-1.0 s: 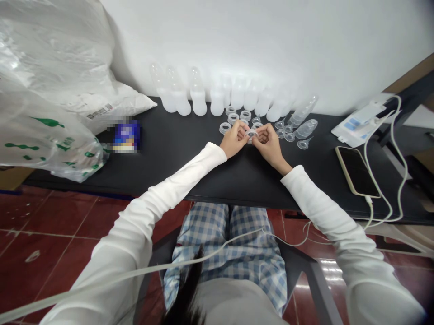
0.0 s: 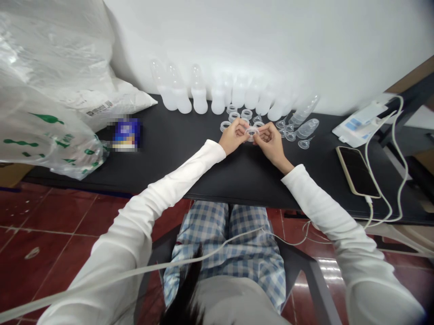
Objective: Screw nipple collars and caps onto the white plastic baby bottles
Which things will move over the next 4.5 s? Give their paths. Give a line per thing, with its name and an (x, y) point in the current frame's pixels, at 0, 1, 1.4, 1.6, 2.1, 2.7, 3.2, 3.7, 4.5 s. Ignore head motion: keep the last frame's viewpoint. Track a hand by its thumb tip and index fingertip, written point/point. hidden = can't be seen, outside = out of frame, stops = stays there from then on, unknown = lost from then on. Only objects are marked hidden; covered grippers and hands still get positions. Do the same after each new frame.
white plastic baby bottle: (218, 99) (218, 99) (218, 99) (218, 99) (218, 99) (218, 94) (229, 103) (239, 126) (237, 133)
left hand: (255, 134)/(249, 129) (256, 129)/(249, 130) (256, 133)/(250, 130) (255, 130)/(248, 125) (243, 125)/(241, 117) (227, 105)/(212, 94) (229, 115)/(222, 103) (237, 130)/(237, 121) (232, 122)/(236, 129)
right hand: (251, 135)/(256, 131) (255, 131)/(257, 132) (254, 132)/(257, 129) (258, 130)/(258, 127) (253, 134)/(257, 128) (259, 127)/(261, 128) (261, 126)/(262, 121) (261, 129)/(260, 121) (259, 131)/(254, 133)

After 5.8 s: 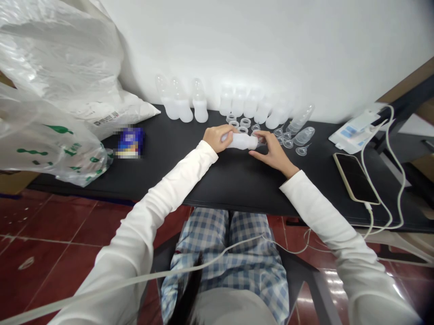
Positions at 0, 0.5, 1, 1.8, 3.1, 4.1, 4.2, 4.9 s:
translucent collar with nipple: (254, 143) (255, 145) (259, 141) (257, 132) (252, 126) (246, 121) (227, 101) (208, 96)
white plastic baby bottle: (238, 141) (239, 143) (243, 138) (241, 129) (236, 127) (231, 119) (215, 109) (209, 110)
clear dome cap: (309, 110) (309, 110) (309, 110) (309, 110) (263, 126) (254, 122) (234, 97) (207, 89)
left hand: (233, 132)/(237, 135) (236, 135)/(238, 136) (243, 147)/(246, 131) (240, 136)/(245, 120) (239, 136)/(238, 119) (232, 127)/(232, 111) (221, 118)/(215, 102) (212, 116)/(202, 110)
right hand: (249, 152)/(250, 139) (250, 149)/(253, 143) (260, 136)/(260, 147) (279, 126)/(278, 121) (257, 130)/(257, 121) (268, 123)/(254, 137) (265, 125)/(254, 133) (258, 135)/(253, 136)

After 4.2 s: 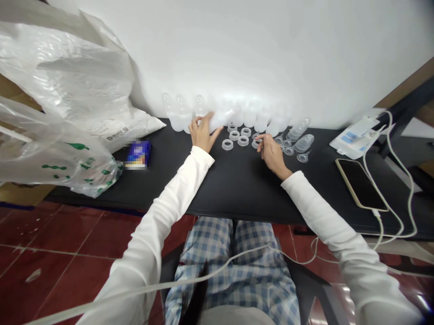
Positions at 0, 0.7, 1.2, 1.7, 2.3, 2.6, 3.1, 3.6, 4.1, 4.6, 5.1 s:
translucent collar with nipple: (227, 114) (209, 109) (207, 106) stops
clear dome cap: (233, 109) (209, 103) (207, 99) stops
translucent collar ring: (227, 144) (227, 144) (227, 144) (228, 143) (236, 140) (236, 139) (235, 140) (233, 137) (238, 139) (243, 143) (247, 148)
clear silicone nipple: hidden hidden hidden (277, 141) (266, 143) (253, 154) (252, 153) (249, 153) (251, 152) (251, 153) (254, 147)
left hand: (223, 129)/(216, 114) (214, 126)/(204, 121) (210, 128)/(206, 127) (233, 149)/(232, 139) (235, 126)/(236, 135) (238, 129)/(234, 137) (236, 128)/(233, 139) (232, 125)/(234, 135) (236, 129)/(237, 136) (242, 134)/(237, 141) (251, 139)/(247, 144)
right hand: (264, 134)/(255, 141) (258, 143)/(254, 144) (275, 143)/(274, 143) (279, 144)/(274, 136) (267, 145)/(258, 135) (251, 157)/(244, 142) (245, 155)/(247, 154) (248, 157)/(240, 149) (245, 152)/(249, 136) (247, 151)/(252, 150) (252, 143)/(256, 145)

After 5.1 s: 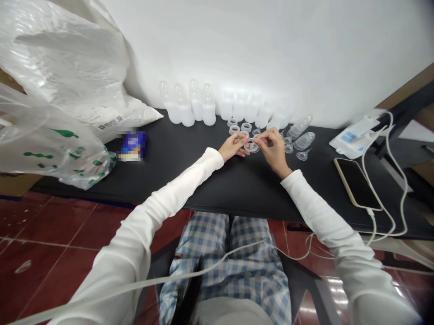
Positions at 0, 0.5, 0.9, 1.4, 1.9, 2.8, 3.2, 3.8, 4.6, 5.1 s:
clear silicone nipple: (254, 144) (254, 142) (249, 139) (248, 141) (248, 141) (248, 138) (248, 137) (248, 139) stops

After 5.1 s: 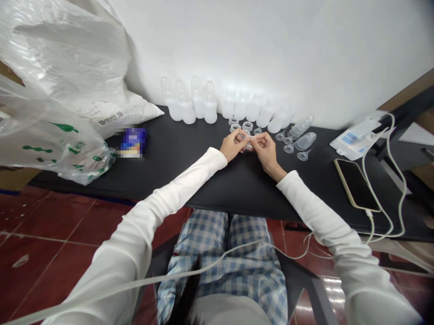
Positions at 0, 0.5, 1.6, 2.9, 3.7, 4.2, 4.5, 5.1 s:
translucent collar ring: (249, 143) (248, 138) (248, 139) (260, 138) (260, 127) (250, 137) (252, 138) (252, 142)
clear silicone nipple: (249, 140) (248, 137) (249, 136) (266, 137) (266, 126) (258, 138) (258, 139) (259, 143)
white plastic baby bottle: (228, 105) (228, 105) (228, 105) (228, 104) (242, 132) (234, 137) stops
left hand: (252, 139)/(247, 138) (247, 142)/(244, 135) (252, 137)/(246, 136) (234, 106)/(220, 101) (245, 140)/(240, 121) (226, 119)/(229, 131) (230, 120)/(231, 131) (232, 117)/(233, 131)
right hand: (250, 138)/(254, 140) (248, 141)/(250, 136) (250, 139)/(254, 134) (264, 133)/(265, 135) (264, 130)/(263, 124) (253, 141)/(254, 137) (255, 137)/(254, 139) (246, 151)/(248, 136)

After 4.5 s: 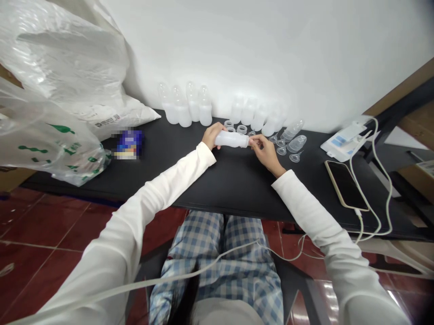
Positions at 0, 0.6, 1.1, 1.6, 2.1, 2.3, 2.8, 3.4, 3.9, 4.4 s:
translucent collar ring: (245, 141) (246, 144) (256, 143) (254, 135) (242, 132) (242, 132) (245, 138) (256, 148) (248, 142) (192, 96)
clear silicone nipple: (252, 142) (252, 145) (257, 139) (261, 133) (249, 132) (250, 132) (251, 138) hidden hidden (191, 86)
white plastic baby bottle: (230, 139) (230, 141) (240, 144) (237, 137) (226, 132) (226, 133) (229, 137) (240, 145) (234, 140) (194, 112)
clear dome cap: (300, 141) (300, 141) (300, 141) (300, 141) (299, 141) (286, 127) (255, 138) (262, 147) (256, 142) (190, 84)
left hand: (224, 123)/(226, 133) (226, 120)/(228, 134) (240, 154)/(241, 140) (238, 146)/(235, 131) (217, 117)/(221, 128) (219, 116)/(221, 128) (225, 120)/(227, 134) (243, 139)/(233, 138) (235, 148)/(238, 133) (202, 114)/(191, 113)
right hand: (248, 139)/(248, 142) (240, 153)/(242, 138) (257, 132)/(254, 150) (266, 128)/(266, 135) (293, 126)/(298, 130) (280, 124)/(279, 120) (251, 143)/(253, 135) (260, 135)/(260, 148) (251, 134)/(256, 140) (248, 137)/(248, 140)

